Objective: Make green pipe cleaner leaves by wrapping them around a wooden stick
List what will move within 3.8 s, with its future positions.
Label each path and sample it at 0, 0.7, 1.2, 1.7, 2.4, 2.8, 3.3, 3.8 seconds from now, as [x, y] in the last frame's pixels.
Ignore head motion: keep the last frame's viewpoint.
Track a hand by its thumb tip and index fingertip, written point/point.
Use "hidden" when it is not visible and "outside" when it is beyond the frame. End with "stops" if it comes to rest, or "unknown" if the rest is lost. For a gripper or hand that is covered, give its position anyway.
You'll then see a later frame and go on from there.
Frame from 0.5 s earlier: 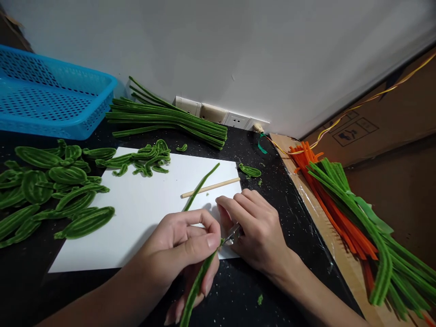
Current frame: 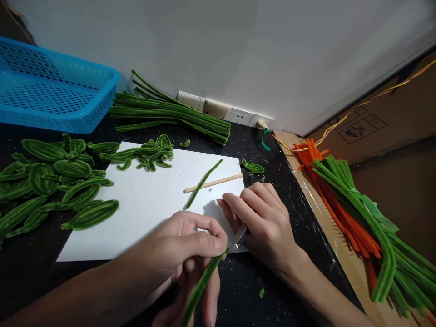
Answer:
green pipe cleaner piece: [202, 284] [202, 286] [200, 284] [221, 283] [231, 258] [226, 242] [217, 223] [219, 223]
red-handled cutting pliers: [239, 239] [242, 241] [242, 235] [244, 233] [235, 225] [227, 226] [223, 220] [225, 220]
left hand: [232, 238]/[221, 257] [228, 237]/[220, 257] [229, 232]/[224, 251] [236, 234]/[226, 239] [227, 221]/[216, 225] [217, 211]/[208, 212] [208, 202]/[198, 201] [214, 199]/[201, 202]
right hand: [227, 201]/[227, 208] [220, 212]/[242, 236] [226, 212]/[234, 232] [230, 213]/[235, 224] [229, 225]/[227, 225] [218, 237]/[223, 236] [225, 237]/[218, 230] [226, 227]/[221, 227]

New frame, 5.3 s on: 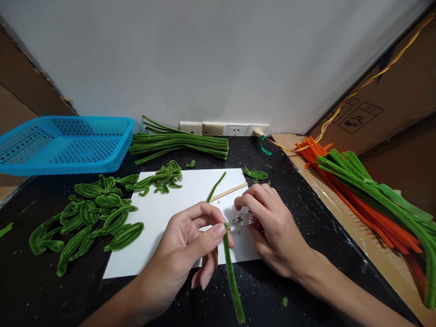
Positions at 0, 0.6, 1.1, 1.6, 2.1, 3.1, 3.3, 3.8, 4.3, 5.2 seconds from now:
left hand: [229, 223]/[222, 228] [228, 222]/[223, 230] [230, 224]/[224, 231] [231, 224]/[224, 232] [230, 224]/[223, 231] [231, 223]/[224, 231] [231, 225]/[224, 231] [235, 226]/[227, 234] [238, 223]/[226, 232] [235, 221]/[226, 231]

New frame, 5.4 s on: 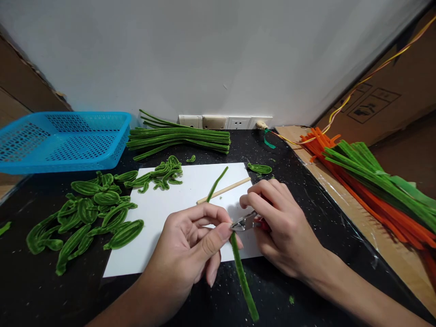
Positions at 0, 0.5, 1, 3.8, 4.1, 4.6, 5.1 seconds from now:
green pipe cleaner piece: [242, 273] [243, 278] [243, 283] hidden [199, 221] [213, 227] [229, 234]
red-handled cutting pliers: [251, 220] [252, 224] [253, 229] [234, 218] [240, 215] stops
left hand: [240, 220]/[229, 228] [242, 222]/[232, 232] [244, 227]/[233, 234] [207, 186]/[213, 204] [203, 197]/[215, 191] [229, 222]/[236, 210] [229, 214]/[239, 211]
right hand: [262, 219]/[246, 216] [262, 220]/[252, 225] [264, 222]/[264, 234] [236, 212]/[221, 198] [232, 232]/[218, 211] [247, 240]/[233, 236] [246, 233]/[236, 235]

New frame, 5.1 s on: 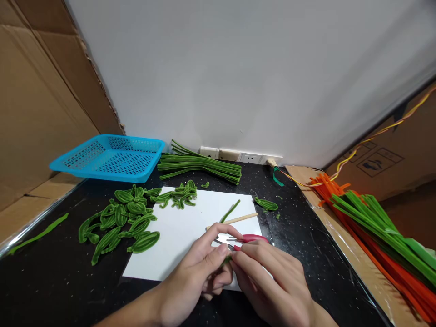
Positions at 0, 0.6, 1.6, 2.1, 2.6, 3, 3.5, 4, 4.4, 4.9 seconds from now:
green pipe cleaner piece: [228, 259] [225, 242] [231, 247] [230, 248] [232, 251] [211, 267] [214, 257] [215, 259] [214, 266] [215, 249]
left hand: [230, 242]/[239, 241] [232, 236]/[231, 238] [238, 252]/[232, 254] [240, 253]/[232, 257] [237, 256]/[231, 266] [234, 268]/[231, 277] [229, 258]/[226, 264] [234, 264]/[232, 270] [235, 260]/[235, 273] [230, 250]/[229, 274]
right hand: [242, 262]/[233, 261] [252, 244]/[248, 249] [243, 247]/[235, 252] [241, 249]/[235, 256] [243, 253]/[234, 263] [239, 258]/[238, 276] [243, 257]/[235, 260] [241, 260]/[243, 274] [240, 256]/[241, 269] [237, 248]/[243, 269]

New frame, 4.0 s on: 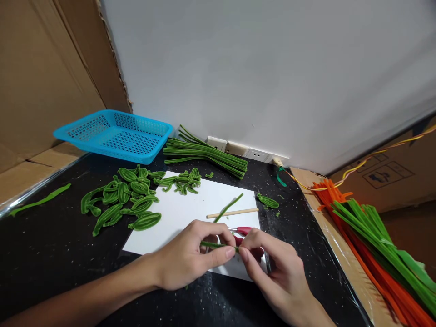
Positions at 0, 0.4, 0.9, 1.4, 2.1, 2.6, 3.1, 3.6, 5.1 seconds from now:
green pipe cleaner piece: [218, 245] [216, 251] [217, 236] [219, 241] [243, 231] [254, 224] [243, 246] [240, 225] [244, 242]
left hand: [237, 251]/[234, 258] [239, 249]/[236, 260] [234, 238]/[230, 260] [235, 244]/[237, 258] [232, 228]/[232, 244] [210, 204]/[209, 214] [235, 254]/[236, 250] [246, 244]/[241, 238] [246, 245]/[232, 241]
right hand: [243, 249]/[244, 262] [243, 245]/[243, 257] [240, 237]/[244, 257] [239, 241]/[247, 259] [260, 231]/[268, 248] [271, 219]/[273, 237] [253, 235]/[256, 254] [237, 260]/[239, 237] [243, 249]/[230, 230]

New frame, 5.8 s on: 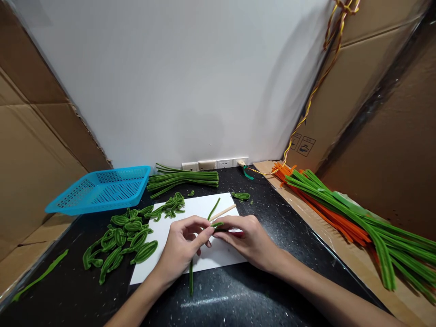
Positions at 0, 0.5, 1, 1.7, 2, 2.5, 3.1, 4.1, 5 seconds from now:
green pipe cleaner piece: [217, 226] [217, 229] [214, 228] [210, 227] [211, 228] [211, 224] [207, 228] [212, 232] [212, 227]
left hand: [216, 229]/[213, 230] [216, 226]/[213, 233] [213, 221]/[211, 230] [207, 217]/[208, 227] [208, 218]/[209, 230] [214, 222]/[213, 228] [198, 217]/[197, 219] [209, 235]/[211, 232] [213, 233]/[214, 231]
right hand: [215, 235]/[210, 231] [218, 223]/[216, 227] [220, 222]/[219, 230] [218, 233]/[211, 220] [221, 232]/[213, 227] [221, 228]/[214, 230] [223, 222]/[215, 224] [217, 236]/[208, 233] [223, 234]/[214, 225]

